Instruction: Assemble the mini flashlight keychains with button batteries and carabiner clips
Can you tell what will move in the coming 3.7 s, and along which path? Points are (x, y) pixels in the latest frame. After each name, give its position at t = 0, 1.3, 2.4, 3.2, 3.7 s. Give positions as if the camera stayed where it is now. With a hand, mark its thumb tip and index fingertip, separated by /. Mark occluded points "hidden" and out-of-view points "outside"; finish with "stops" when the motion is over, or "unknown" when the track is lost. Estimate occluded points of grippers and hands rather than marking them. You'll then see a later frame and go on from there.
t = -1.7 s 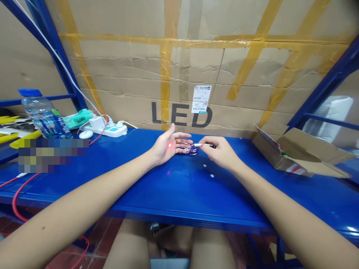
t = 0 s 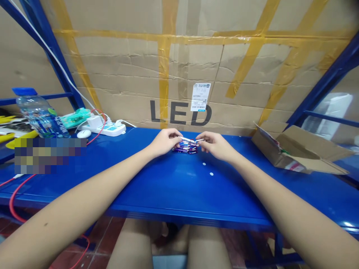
purple and silver mini flashlight keychain: (188, 140) (182, 138) stops
left hand: (183, 138)/(184, 138) (175, 135)/(180, 137) (164, 136)/(166, 135) (164, 137)/(166, 136) (164, 140)/(164, 139)
right hand: (197, 142)/(195, 141) (191, 137)/(185, 138) (204, 142)/(203, 142) (204, 143)/(203, 143) (207, 143)/(207, 145)

